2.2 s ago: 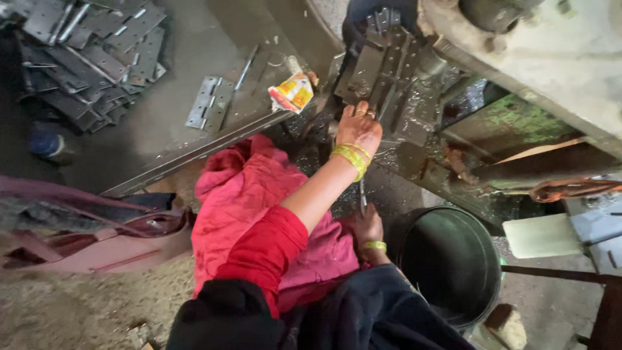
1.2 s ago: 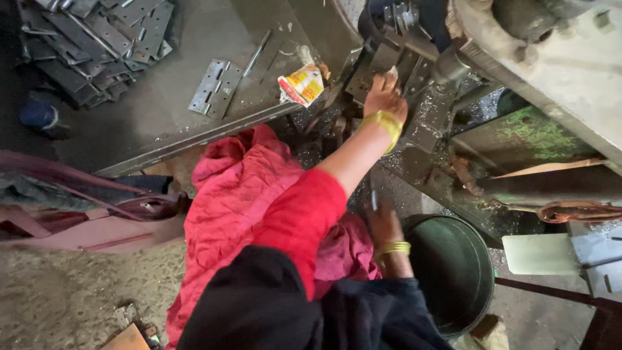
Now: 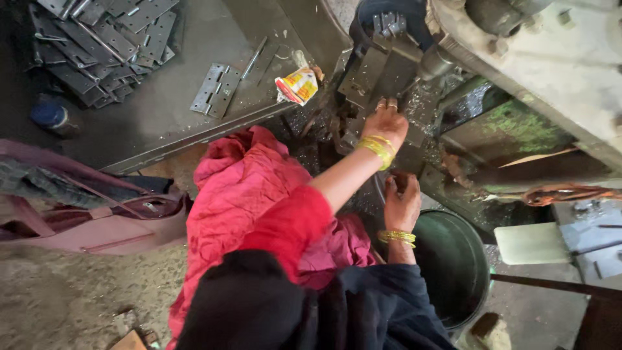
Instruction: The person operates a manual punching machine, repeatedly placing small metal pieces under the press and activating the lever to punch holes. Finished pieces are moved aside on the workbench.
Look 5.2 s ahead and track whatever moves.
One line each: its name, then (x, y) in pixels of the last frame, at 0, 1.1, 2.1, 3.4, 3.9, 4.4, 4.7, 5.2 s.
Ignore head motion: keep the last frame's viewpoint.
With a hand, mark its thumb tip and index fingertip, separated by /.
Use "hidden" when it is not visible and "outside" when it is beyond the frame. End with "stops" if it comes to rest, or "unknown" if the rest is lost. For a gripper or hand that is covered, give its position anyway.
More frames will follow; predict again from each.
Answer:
steel lever handle: (381, 188) (360, 195) (373, 195) (415, 168) (415, 168) (415, 168) (382, 152) (379, 180)
grey steel hinge: (397, 109) (394, 95) (393, 68) hidden hidden hidden hidden hidden
grey steel hinge: (216, 90) (216, 90) (216, 90) (215, 87) (213, 81) (190, 85) (359, 113) (384, 94)
yellow and white packet: (296, 87) (296, 87) (296, 87) (262, 82) (254, 83) stops
left hand: (397, 125)/(396, 116) (384, 115)/(381, 112) (385, 107)/(382, 93) (242, 93)/(239, 85) (223, 74)/(221, 81) (178, 86)/(172, 83) (339, 117)/(344, 101) (368, 138)/(369, 132)
right hand: (390, 180)/(397, 175) (361, 208)/(366, 201) (362, 211)/(365, 206) (451, 166)/(465, 157) unknown

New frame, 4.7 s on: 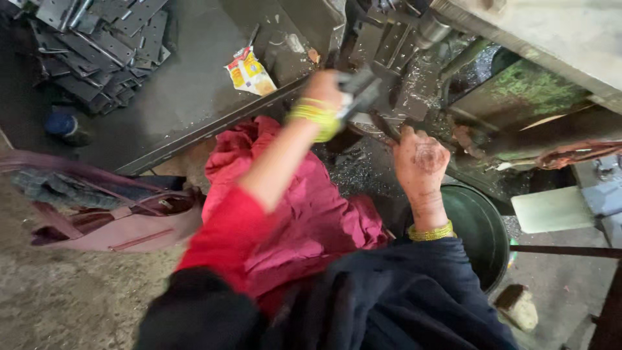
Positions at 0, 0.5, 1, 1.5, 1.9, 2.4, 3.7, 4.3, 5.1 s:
steel lever handle: (387, 129) (387, 159) (385, 169) (388, 169) (384, 177) (374, 185) (385, 150) (388, 154) (380, 173)
grey steel hinge: (360, 92) (385, 70) (399, 56) (402, 54) (401, 52) (405, 42) (388, 86) stops
left hand: (341, 98)/(344, 81) (372, 118)/(373, 111) (384, 95)/(381, 91) (389, 87)/(384, 80) (392, 90)/(389, 78) (400, 77)/(395, 63) (370, 111)/(373, 100) (386, 94)/(384, 88) (374, 106)/(374, 105)
right hand: (393, 147)/(403, 140) (395, 176)/(400, 170) (380, 191)/(396, 178) (385, 191)/(401, 179) (378, 197)/(393, 184) (370, 202)/(385, 188) (395, 151)/(417, 139) (389, 157)/(406, 144) (377, 189)/(389, 182)

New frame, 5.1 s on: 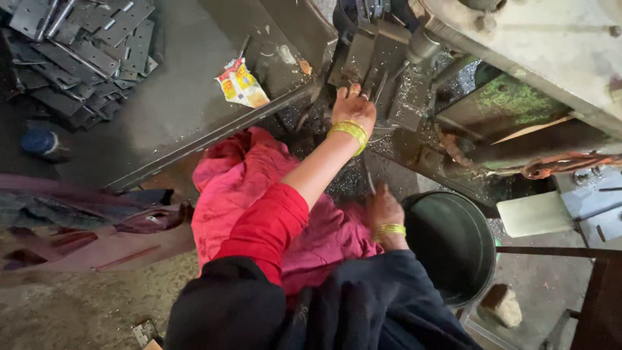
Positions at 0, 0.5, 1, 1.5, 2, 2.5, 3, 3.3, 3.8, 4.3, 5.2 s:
steel lever handle: (370, 180) (372, 177) (376, 178) (363, 189) (362, 193) (374, 163) (385, 161) (367, 157) (364, 150) (364, 150) (369, 155)
grey steel hinge: (377, 92) (378, 93) (383, 76) (386, 64) (387, 51) hidden hidden hidden hidden hidden hidden
grey steel hinge: (243, 50) (243, 50) (243, 50) (243, 50) (243, 50) (243, 50) (236, 63) (233, 69) (227, 64) (218, 70) (270, 98)
yellow and white packet: (242, 85) (242, 85) (242, 85) (242, 85) (242, 85) (223, 87) (169, 100) stops
left hand: (364, 116)/(364, 115) (366, 117)/(364, 118) (374, 106)/(369, 106) (380, 97)/(376, 94) (382, 78)/(377, 64) (267, 87)/(264, 78) (250, 69)/(241, 70) (237, 83)/(217, 68) (222, 80)/(207, 65) (217, 90)/(194, 73) (263, 97)/(253, 83)
right hand: (368, 197)/(379, 189) (367, 195)/(377, 189) (369, 195)/(380, 191) (365, 195)/(368, 198) (353, 204)/(366, 197) (380, 178)/(403, 164) (385, 166)/(397, 160) (366, 164)/(379, 158) (358, 158)/(369, 154) (357, 159)/(368, 155) (365, 161)/(377, 162)

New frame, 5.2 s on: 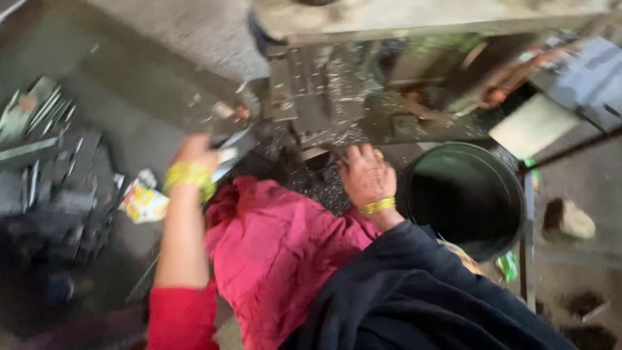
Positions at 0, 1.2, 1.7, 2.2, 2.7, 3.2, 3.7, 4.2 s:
steel lever handle: (339, 156) (362, 170) (360, 177) (359, 177) (353, 158) (362, 154) (361, 160) (364, 172)
grey steel hinge: (231, 151) (317, 86) (316, 73) (310, 57) (319, 88) (323, 101) (325, 91) (323, 89)
left hand: (226, 152)/(214, 144) (322, 112)/(316, 104) (322, 102)/(318, 88) (322, 83)/(317, 76) (327, 114)/(321, 98) (345, 85)/(342, 82) (332, 112)/(330, 112) (327, 111)/(323, 110)
right hand: (339, 163)/(350, 157) (369, 190)/(378, 176) (370, 191)/(375, 179) (361, 204)/(371, 186) (360, 158)/(380, 124) (361, 150)/(377, 123) (357, 168)/(368, 147) (363, 185)/(372, 171)

